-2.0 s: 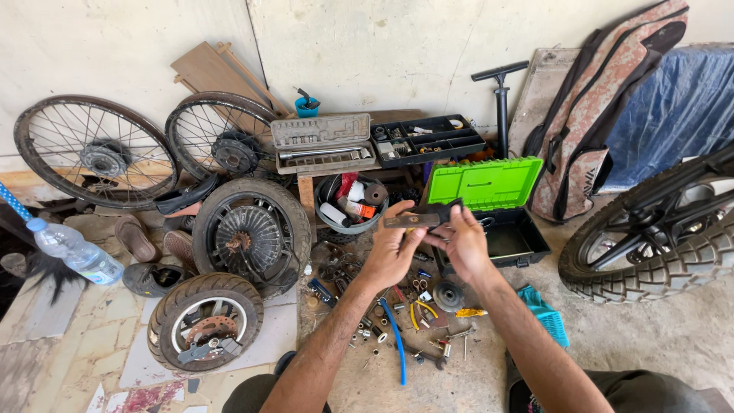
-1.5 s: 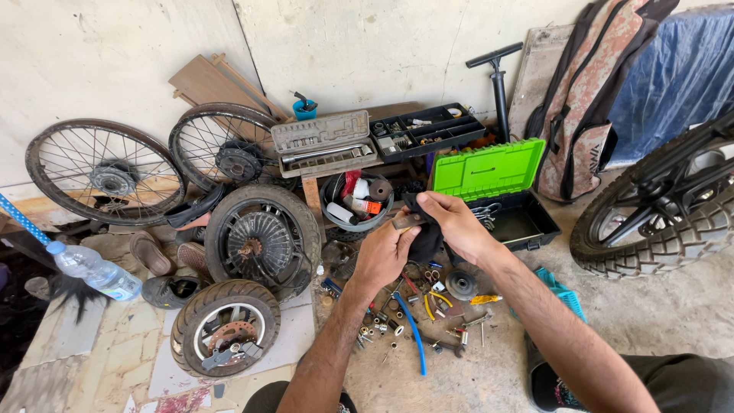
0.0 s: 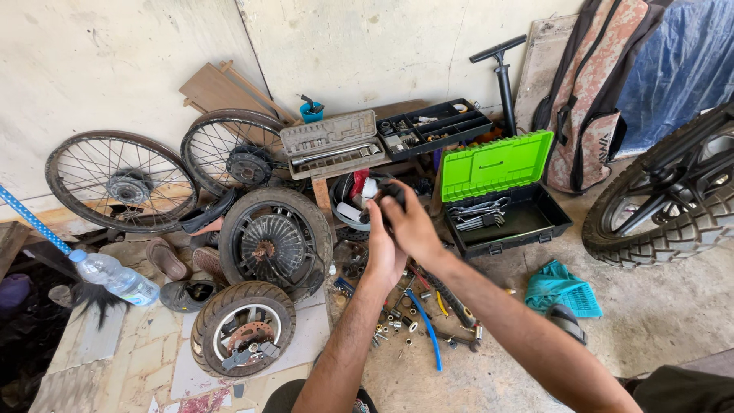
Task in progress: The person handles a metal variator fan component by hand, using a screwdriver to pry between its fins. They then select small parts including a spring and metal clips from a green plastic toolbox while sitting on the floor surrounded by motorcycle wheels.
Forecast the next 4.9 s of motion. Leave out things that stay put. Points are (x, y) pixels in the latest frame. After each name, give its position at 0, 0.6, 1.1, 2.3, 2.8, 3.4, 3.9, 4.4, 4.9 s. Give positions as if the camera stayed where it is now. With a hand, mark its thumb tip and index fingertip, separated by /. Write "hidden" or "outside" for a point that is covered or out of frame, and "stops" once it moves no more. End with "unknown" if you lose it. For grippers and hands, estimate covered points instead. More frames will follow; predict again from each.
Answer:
hammer with yellow and black handle: (427, 275) (423, 288) (401, 250) (409, 232) (423, 229) (459, 218) (412, 197) (401, 200) (423, 205)
black rag: (388, 200) (393, 224) (406, 231) (447, 245) (449, 228) (411, 214) (420, 195) (447, 185) (386, 213)
left hand: (367, 206)/(399, 196) (369, 206)/(380, 193) (367, 199)/(390, 187) (355, 200)/(372, 207) (372, 211)/(382, 221) (387, 212)/(396, 220) (354, 197)/(365, 205) (340, 199)/(348, 209) (367, 202)/(372, 209)
right hand: (388, 201)/(393, 185) (387, 231)/(396, 216) (396, 224)/(398, 228) (438, 257)/(440, 244) (451, 243)/(453, 221) (408, 229)/(402, 216) (422, 199)/(421, 188) (447, 195)/(453, 184) (385, 226)/(382, 213)

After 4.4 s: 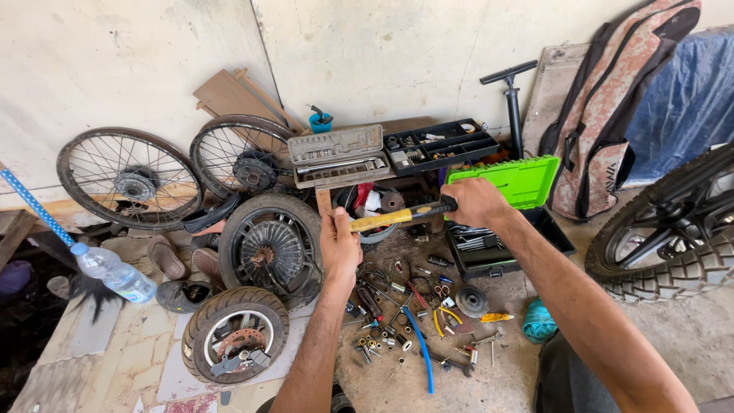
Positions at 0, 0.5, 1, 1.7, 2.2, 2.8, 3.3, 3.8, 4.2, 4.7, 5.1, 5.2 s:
hammer with yellow and black handle: (401, 216) (422, 222) (395, 217) (406, 211) (443, 215) (433, 194) (440, 201) (437, 193) (446, 207) (459, 211) (466, 222) (466, 220)
black rag: (448, 204) (385, 228) (439, 211) (483, 188) (478, 194) (412, 226) (416, 229) (419, 226) (421, 237) (424, 249) (429, 254) (430, 255)
left hand: (340, 211)/(347, 221) (366, 215)/(372, 223) (331, 205)/(340, 212) (338, 211)/(350, 219) (392, 234)/(405, 238) (382, 219)/(380, 223) (389, 216)/(377, 212) (401, 224)/(391, 223) (408, 229)/(403, 216) (405, 227)/(413, 225) (417, 235)/(421, 230) (430, 240)/(423, 225)
right hand: (447, 214)/(454, 204) (383, 241)/(381, 227) (433, 226)/(438, 210) (490, 152)/(482, 191) (494, 162)/(482, 177) (395, 215)/(390, 225) (393, 223)/(392, 237) (394, 223)/(410, 241) (410, 218)/(401, 231) (418, 220)/(411, 231) (425, 227)/(419, 241) (429, 224)/(419, 240)

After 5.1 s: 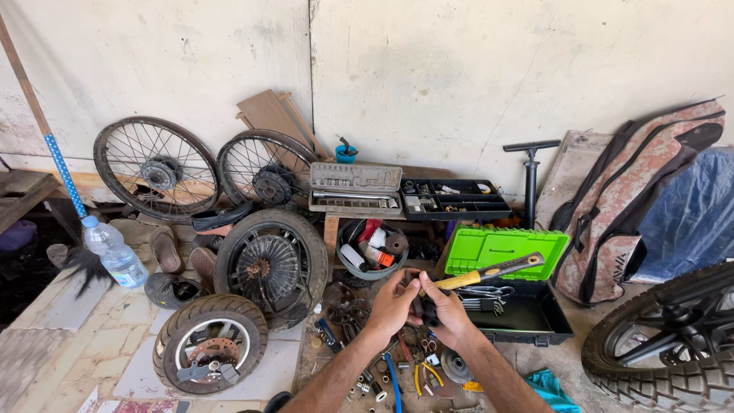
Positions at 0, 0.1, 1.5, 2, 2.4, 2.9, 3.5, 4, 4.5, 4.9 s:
hammer with yellow and black handle: (468, 279) (468, 278) (463, 279) (449, 293) (428, 286) (410, 276) (415, 263) (423, 271) (404, 266) (394, 284)
black rag: (425, 304) (427, 305) (451, 300) (462, 294) (479, 314) (465, 301) (486, 260) (473, 280) (448, 322) (432, 349)
left hand: (417, 282)/(422, 278) (428, 290)/(425, 274) (436, 291)/(449, 277) (445, 295)/(451, 277) (397, 250)/(399, 237) (388, 250)/(355, 253) (417, 273)/(415, 277) (429, 283)/(419, 284) (409, 274)/(395, 280) (397, 294)/(383, 297)
right hand: (426, 276)/(418, 288) (431, 274)/(418, 287) (445, 280)/(438, 294) (439, 308)/(446, 289) (456, 329)/(469, 319) (443, 313)/(448, 303) (485, 263)/(475, 261) (460, 275)/(462, 288) (439, 329)/(448, 322) (425, 361)/(432, 346)

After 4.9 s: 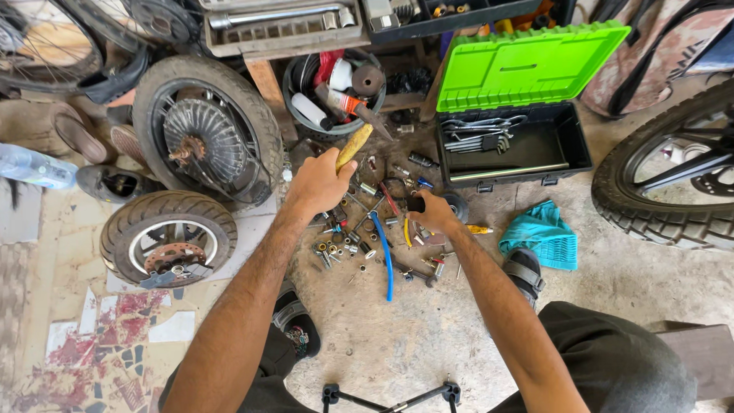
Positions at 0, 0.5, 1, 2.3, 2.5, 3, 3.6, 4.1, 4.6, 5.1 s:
hammer with yellow and black handle: (350, 149) (350, 163) (386, 158) (485, 143) (493, 149) (486, 158) (482, 165) (483, 163) (497, 164) (496, 178)
black rag: (415, 204) (404, 213) (399, 216) stops
left hand: (353, 164)/(337, 168) (353, 175)/(338, 181) (389, 171)/(377, 168) (449, 161)/(447, 146) (458, 161)/(460, 148) (450, 167)/(453, 156) (449, 174)/(453, 163) (445, 171)/(452, 161) (458, 169)/(466, 159) (459, 179)/(466, 173)
right hand: (407, 217)/(417, 197) (404, 209)/(408, 194) (427, 161)/(424, 140) (512, 130)/(511, 124) (522, 140)/(523, 137) (512, 155)/(518, 147) (506, 161)/(515, 153) (510, 166)/(517, 154) (523, 160)/(532, 156) (528, 177)/(530, 175)

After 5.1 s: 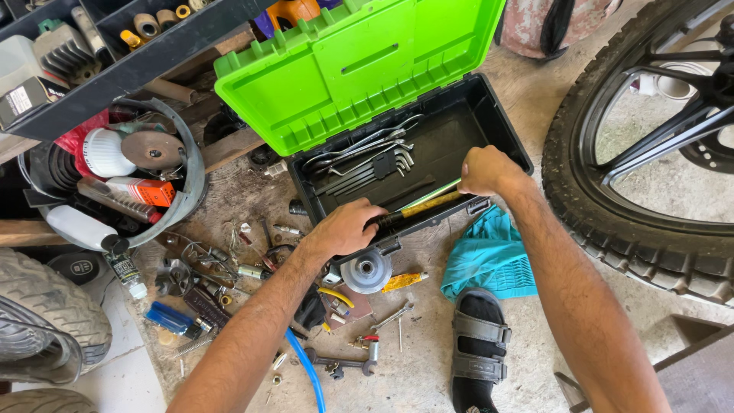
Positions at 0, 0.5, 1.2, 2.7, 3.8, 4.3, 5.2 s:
hammer with yellow and black handle: (424, 205) (426, 206) (423, 203) (417, 194) stops
left hand: (374, 228)/(384, 213) (369, 225)/(386, 217) (361, 229)/(371, 216) (375, 219)/(372, 207) (372, 221)/(364, 206) (371, 219)/(363, 210) (374, 221)/(374, 190)
right hand: (465, 189)/(468, 182) (468, 183)/(460, 181) (468, 181)/(454, 181) (460, 181)/(458, 173) (460, 179)/(458, 166) stops

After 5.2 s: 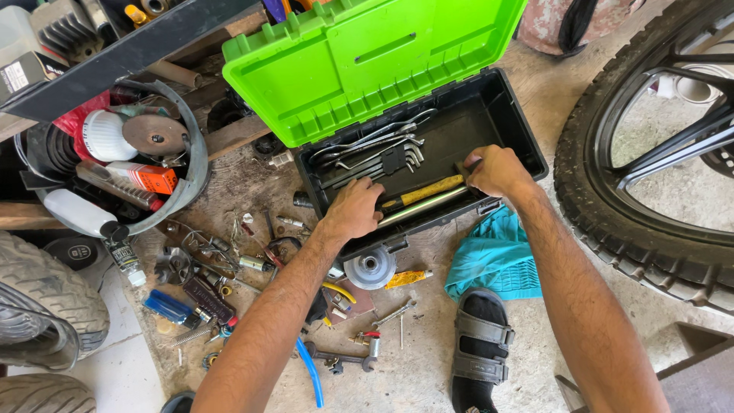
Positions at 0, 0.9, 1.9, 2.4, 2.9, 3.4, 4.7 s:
hammer with yellow and black handle: (420, 194) (426, 194) (415, 198) (413, 196) (407, 196) (405, 198) (415, 195)
left hand: (380, 219)/(381, 188) (387, 246)/(383, 197) (337, 196)/(293, 182) (320, 185)/(309, 175) (317, 168)/(303, 156) (367, 236)/(359, 195) (353, 234)/(352, 215)
right hand: (473, 182)/(467, 165) (466, 174)/(466, 159) (424, 210)/(416, 184) (423, 207)/(415, 183) (423, 203)/(410, 183) (422, 206)/(412, 183) (369, 226)/(372, 222)

